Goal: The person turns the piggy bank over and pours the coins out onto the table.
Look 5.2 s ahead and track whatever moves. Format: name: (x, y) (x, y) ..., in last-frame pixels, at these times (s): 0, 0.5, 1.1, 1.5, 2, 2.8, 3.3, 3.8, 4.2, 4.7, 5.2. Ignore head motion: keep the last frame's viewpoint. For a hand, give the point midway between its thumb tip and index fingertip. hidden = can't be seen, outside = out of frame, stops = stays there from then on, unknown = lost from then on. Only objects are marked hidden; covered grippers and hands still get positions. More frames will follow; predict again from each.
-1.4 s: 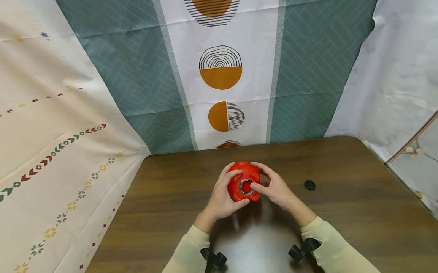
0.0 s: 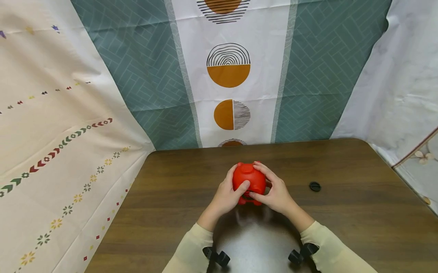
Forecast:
red piggy bank: (249, 181) (248, 178) (249, 175) (249, 180) (253, 176) (252, 177) (255, 171) (253, 175) (255, 175) (255, 174) (256, 171)
right hand: (249, 180) (254, 174) (255, 174) (255, 176) (256, 174) (256, 176) (256, 175) stops

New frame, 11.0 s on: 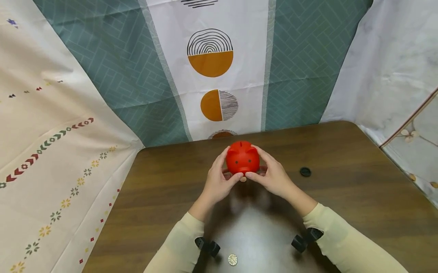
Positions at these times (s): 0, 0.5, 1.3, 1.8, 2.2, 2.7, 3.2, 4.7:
small metal coin: hidden hidden hidden hidden (250, 186) (256, 192) stops

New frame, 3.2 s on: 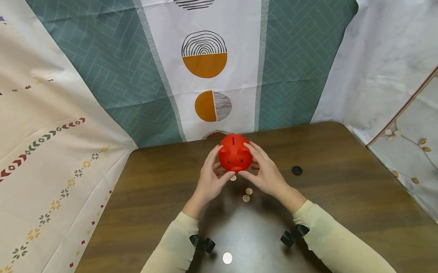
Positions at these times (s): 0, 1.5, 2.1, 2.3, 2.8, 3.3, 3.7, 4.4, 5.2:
red piggy bank: (235, 153) (234, 150) (234, 152) (235, 159) (234, 153) (235, 159) (236, 157) (237, 154) (236, 165)

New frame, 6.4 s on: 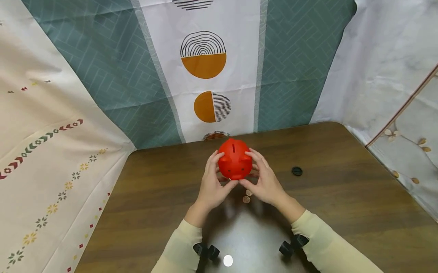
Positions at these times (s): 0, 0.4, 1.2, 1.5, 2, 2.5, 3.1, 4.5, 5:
red piggy bank: (235, 159) (237, 174) (235, 161) (236, 161) (236, 159) (238, 171) (239, 169) (238, 171) (237, 155)

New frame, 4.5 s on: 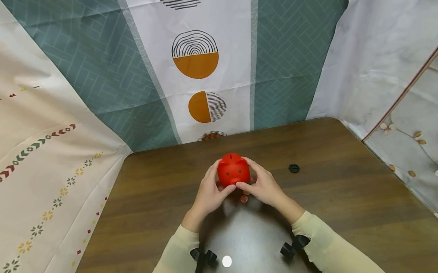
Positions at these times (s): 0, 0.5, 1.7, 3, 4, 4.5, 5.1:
red piggy bank: (233, 171) (231, 156) (231, 166) (225, 163) (201, 172) (192, 172) (181, 176)
left hand: (228, 172) (224, 167) (225, 169) (219, 166) (194, 176) (184, 178) (173, 182)
right hand: (236, 171) (236, 166) (235, 169) (231, 165) (207, 174) (197, 175) (186, 178)

